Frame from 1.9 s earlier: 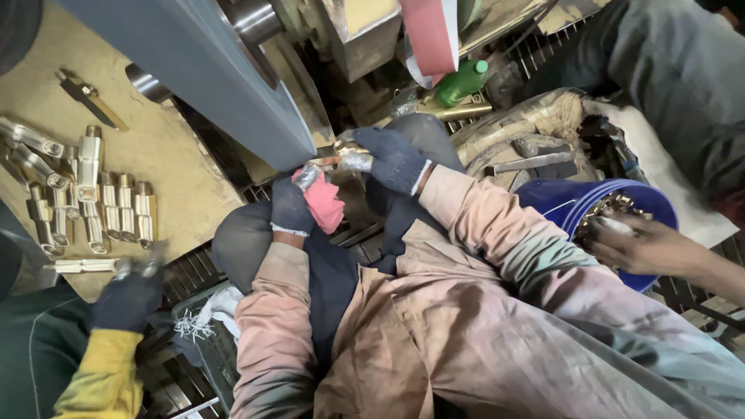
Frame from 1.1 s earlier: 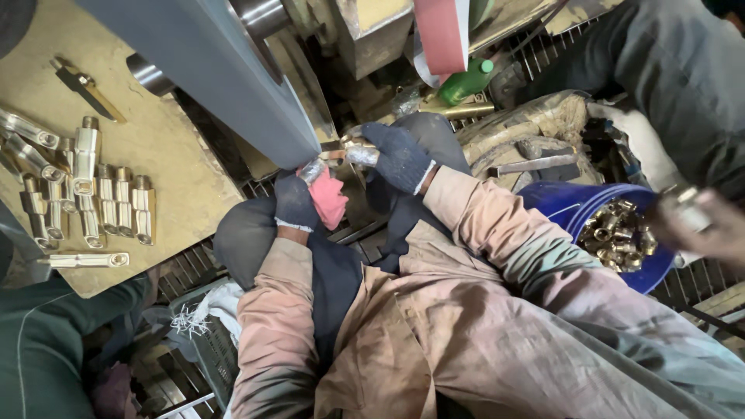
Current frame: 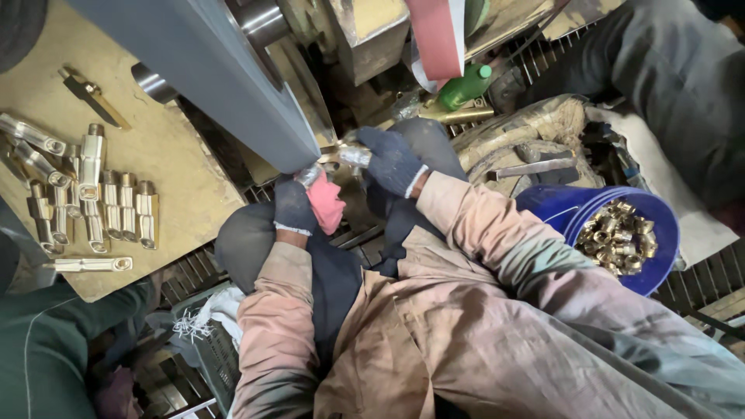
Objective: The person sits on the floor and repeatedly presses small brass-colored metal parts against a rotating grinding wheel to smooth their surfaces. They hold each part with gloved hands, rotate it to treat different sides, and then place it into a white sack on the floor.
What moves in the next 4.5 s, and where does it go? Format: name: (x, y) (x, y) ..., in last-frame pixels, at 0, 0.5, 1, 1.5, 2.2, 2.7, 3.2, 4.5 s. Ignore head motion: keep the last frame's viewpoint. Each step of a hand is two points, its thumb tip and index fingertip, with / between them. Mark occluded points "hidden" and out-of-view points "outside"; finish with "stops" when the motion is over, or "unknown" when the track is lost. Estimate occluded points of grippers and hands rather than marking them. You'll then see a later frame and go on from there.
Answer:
brass tap body: (332, 155) (329, 161) (359, 187) (373, 228) (314, 165) (337, 194) (373, 219) (368, 208)
pink cloth: (326, 203) (322, 205) (330, 230) (341, 270) (313, 221) (317, 248) (367, 294) (335, 271)
left hand: (320, 178)/(328, 174) (318, 181)/(326, 178) (323, 203)/(331, 200) (327, 247)/(335, 242) (298, 193)/(305, 187) (317, 226)/(326, 221) (368, 270)/(379, 266) (323, 245)/(332, 238)
right hand: (339, 152)/(350, 141) (337, 155)/(345, 144) (385, 204)/(376, 171) (407, 211)/(379, 204) (339, 154)/(331, 149) (363, 197)/(343, 174) (386, 208)/(358, 194) (383, 214)/(381, 194)

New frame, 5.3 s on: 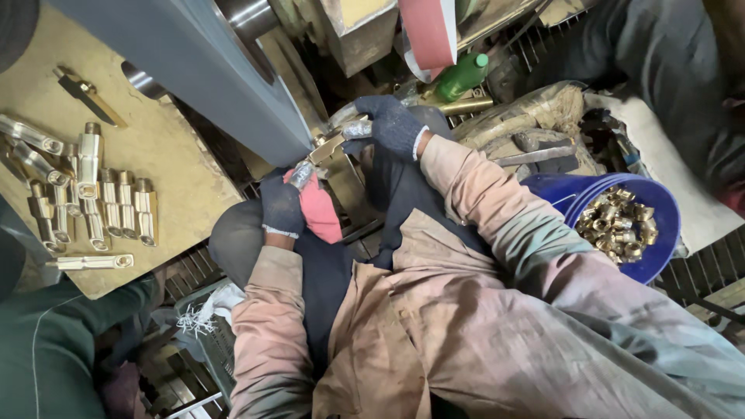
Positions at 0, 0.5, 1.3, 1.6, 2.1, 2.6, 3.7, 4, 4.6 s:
brass tap body: (325, 149) (325, 146) (375, 217) (375, 221) (376, 222) (374, 220) (329, 150) (328, 151) (339, 220)
pink cloth: (319, 209) (316, 201) (348, 278) (350, 281) (348, 281) (348, 280) (318, 212) (317, 211) (317, 233)
left hand: (304, 172)/(307, 167) (313, 172)/(315, 167) (351, 253)/(337, 227) (349, 256)/(339, 229) (338, 254)/(338, 228) (349, 252)/(333, 228) (303, 175)/(308, 171) (301, 172)/(308, 171) (311, 206)/(313, 203)
right hand: (345, 133)/(338, 121) (341, 126)/(333, 121) (408, 187)/(391, 182) (409, 214)/(393, 192) (394, 207)/(376, 187) (405, 213)/(386, 189) (348, 127)/(339, 121) (351, 132)/(344, 130) (366, 258)/(338, 241)

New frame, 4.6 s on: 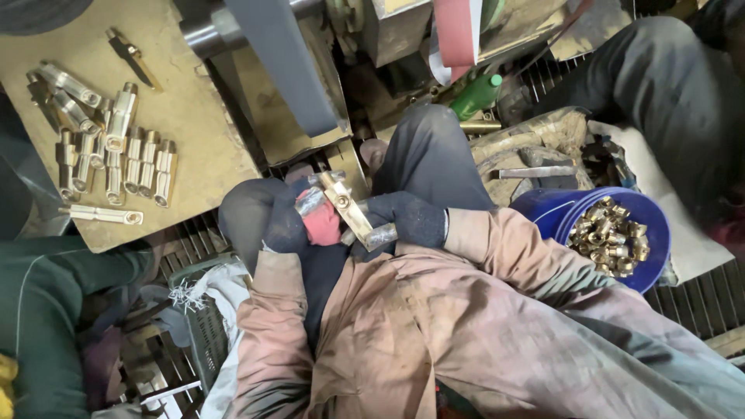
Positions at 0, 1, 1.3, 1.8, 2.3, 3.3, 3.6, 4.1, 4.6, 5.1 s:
brass tap body: (347, 207) (339, 203) (337, 204) (336, 204) (335, 204) (338, 204) (340, 215) (331, 224) (349, 224) (348, 195)
pink cloth: (321, 222) (317, 224) (317, 224) (315, 223) (315, 223) (315, 228) (320, 235) (310, 243) (319, 246) (318, 239)
left hand: (320, 195)/(322, 193) (320, 192)/(315, 186) (322, 192)/(316, 185) (325, 192)/(315, 185) (328, 192)/(315, 185) (321, 197)/(314, 188) (324, 209)/(321, 201) (332, 225)/(336, 218) (337, 231)/(338, 223) (323, 226)/(319, 214)
right hand: (371, 239)/(345, 222) (359, 232)/(335, 222) (358, 232)/(334, 220) (359, 232)/(334, 219) (363, 231)/(335, 216) (362, 227)/(342, 217) (365, 244)/(344, 231) (372, 197)/(357, 178) (376, 211)/(364, 190) (375, 197)/(359, 168)

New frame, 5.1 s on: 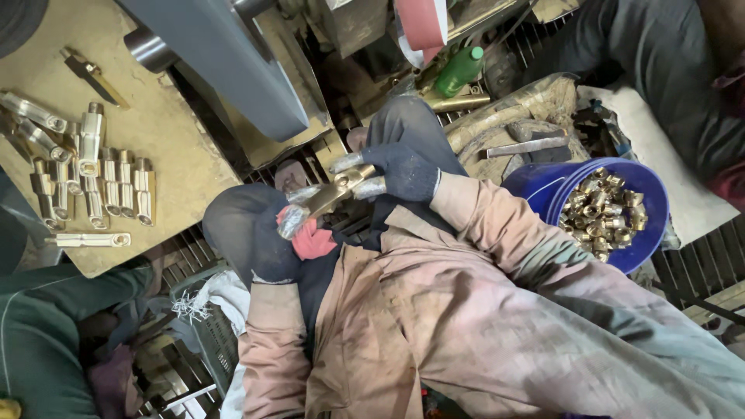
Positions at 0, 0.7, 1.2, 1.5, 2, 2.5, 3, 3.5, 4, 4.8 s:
brass tap body: (334, 192) (311, 137) (310, 138) (315, 147) (343, 200) (347, 203) (345, 205) (325, 208) (216, 258) (305, 314)
pink cloth: (311, 239) (298, 190) (303, 186) (304, 191) (324, 258) (336, 268) (337, 270) (327, 276) (279, 306) (329, 330)
left hand: (315, 224)/(309, 214) (302, 171)/(295, 158) (311, 167)/(306, 154) (314, 173)/(310, 157) (325, 239)/(318, 218) (339, 246)/(333, 220) (328, 250)/(326, 233) (300, 250)/(308, 230) (211, 308)/(220, 287) (321, 313)/(320, 314)
right hand: (359, 194)/(338, 166) (328, 132)/(318, 115) (320, 137)/(316, 117) (330, 151)/(328, 130) (363, 194)/(341, 154) (362, 192)/(339, 147) (361, 190)/(336, 148) (360, 176)/(339, 153) (360, 183)/(340, 170) (360, 179)/(349, 169)

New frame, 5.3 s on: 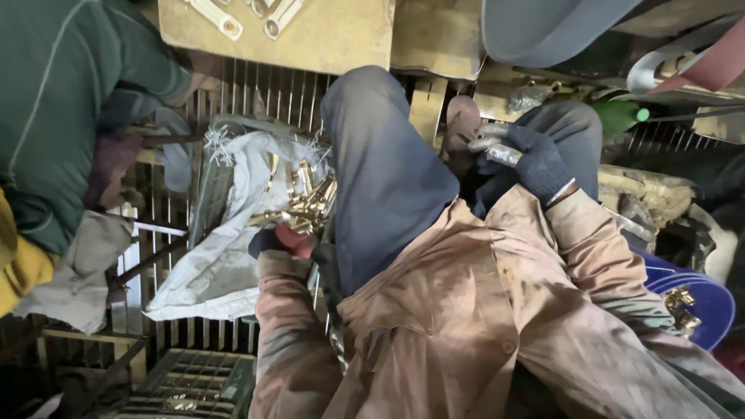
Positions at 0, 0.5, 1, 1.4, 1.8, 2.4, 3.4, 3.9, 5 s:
brass tap body: (211, 15) (211, 15) (211, 15) outside outside (309, 138) (493, 192) (522, 171) (501, 80)
pink cloth: (294, 241) (313, 170) (267, 135) (276, 153) (285, 172) (299, 202) (417, 220) (429, 216) (428, 122)
left hand: (298, 225)/(293, 222) (324, 165)/(316, 149) (248, 99)/(244, 84) (209, 9)/(204, 10) (199, 6)/(186, 9) (297, 163)/(298, 160) (439, 194)/(440, 179) (437, 177)/(438, 157) (445, 94)/(454, 77)
right hand: (493, 148)/(481, 131) (494, 144)/(479, 137) (488, 147)/(471, 137) (489, 149)/(471, 141) (488, 148)/(471, 140) (486, 152)/(469, 135) (474, 212)/(474, 176) (524, 186)/(521, 152) (518, 79)/(513, 71)

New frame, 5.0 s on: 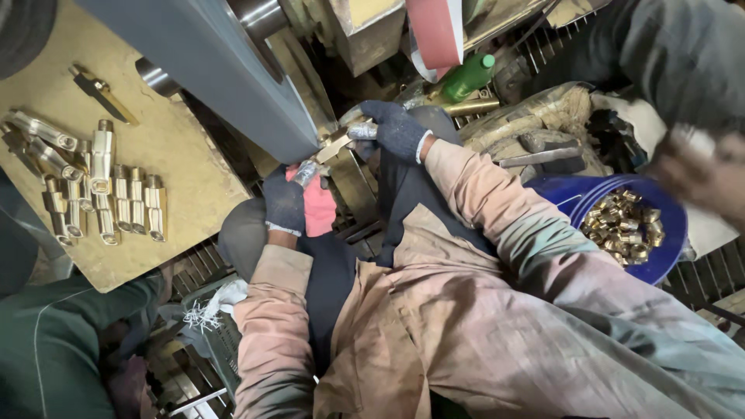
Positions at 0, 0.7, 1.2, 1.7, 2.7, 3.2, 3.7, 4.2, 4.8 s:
brass tap body: (334, 145) (333, 141) (368, 208) (370, 217) (335, 146) (335, 153) (333, 149) (327, 153) (343, 195)
pink cloth: (318, 204) (317, 199) (342, 271) (344, 277) (318, 203) (318, 210) (321, 202) (327, 194) (322, 242)
left hand: (314, 175)/(311, 159) (316, 172)/(314, 153) (335, 247)/(328, 222) (336, 265)/(335, 237) (304, 171)/(313, 166) (295, 175)/(307, 178) (295, 163)/(308, 173) (305, 160)/(314, 168) (301, 205)/(315, 206)
right hand: (351, 130)/(346, 125) (347, 122)/(343, 120) (391, 203)/(371, 181) (395, 213)/(373, 184) (354, 126)/(348, 122) (357, 135)/(347, 124) (354, 136)/(348, 128) (336, 151)/(346, 135) (363, 206)/(353, 177)

